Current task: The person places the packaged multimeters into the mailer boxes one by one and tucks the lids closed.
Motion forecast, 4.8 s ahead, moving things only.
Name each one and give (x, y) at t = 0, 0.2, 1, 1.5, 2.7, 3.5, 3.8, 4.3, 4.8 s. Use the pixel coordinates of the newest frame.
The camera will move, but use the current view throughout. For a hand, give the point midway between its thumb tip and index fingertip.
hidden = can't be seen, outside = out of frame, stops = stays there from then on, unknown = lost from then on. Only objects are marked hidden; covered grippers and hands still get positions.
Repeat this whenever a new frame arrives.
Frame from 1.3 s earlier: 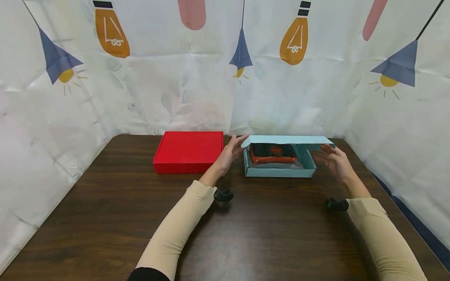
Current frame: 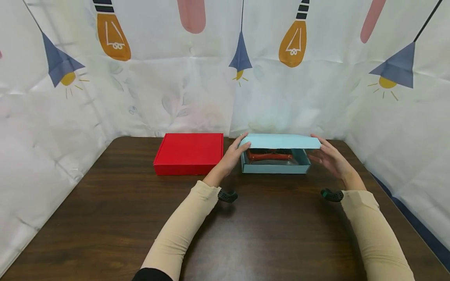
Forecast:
left hand: (243, 138) (242, 140) (244, 150) (243, 155) (254, 159) (253, 156) unknown
right hand: (312, 140) (310, 140) (306, 153) (301, 158) (284, 161) (281, 157) (280, 158) (285, 163) (297, 169)

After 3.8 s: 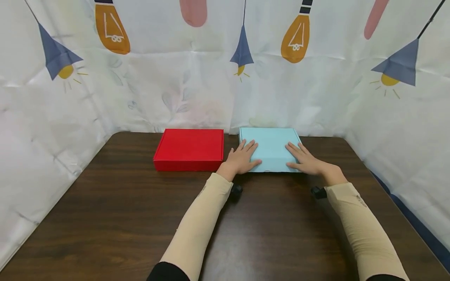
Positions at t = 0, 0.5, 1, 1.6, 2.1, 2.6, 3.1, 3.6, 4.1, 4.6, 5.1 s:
right hand: (281, 155) (285, 160) (298, 166) (302, 163) stops

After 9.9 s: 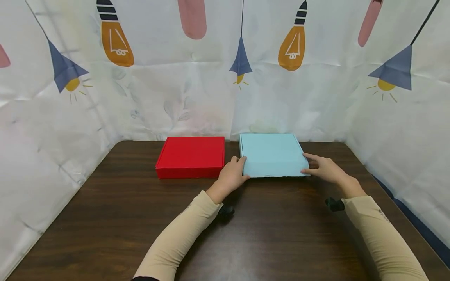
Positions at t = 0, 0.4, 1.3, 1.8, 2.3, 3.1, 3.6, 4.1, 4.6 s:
left hand: (241, 168) (247, 165) (253, 163) (252, 163) unknown
right hand: (297, 163) (291, 162) (286, 162) (285, 162) (284, 161) (282, 160) unknown

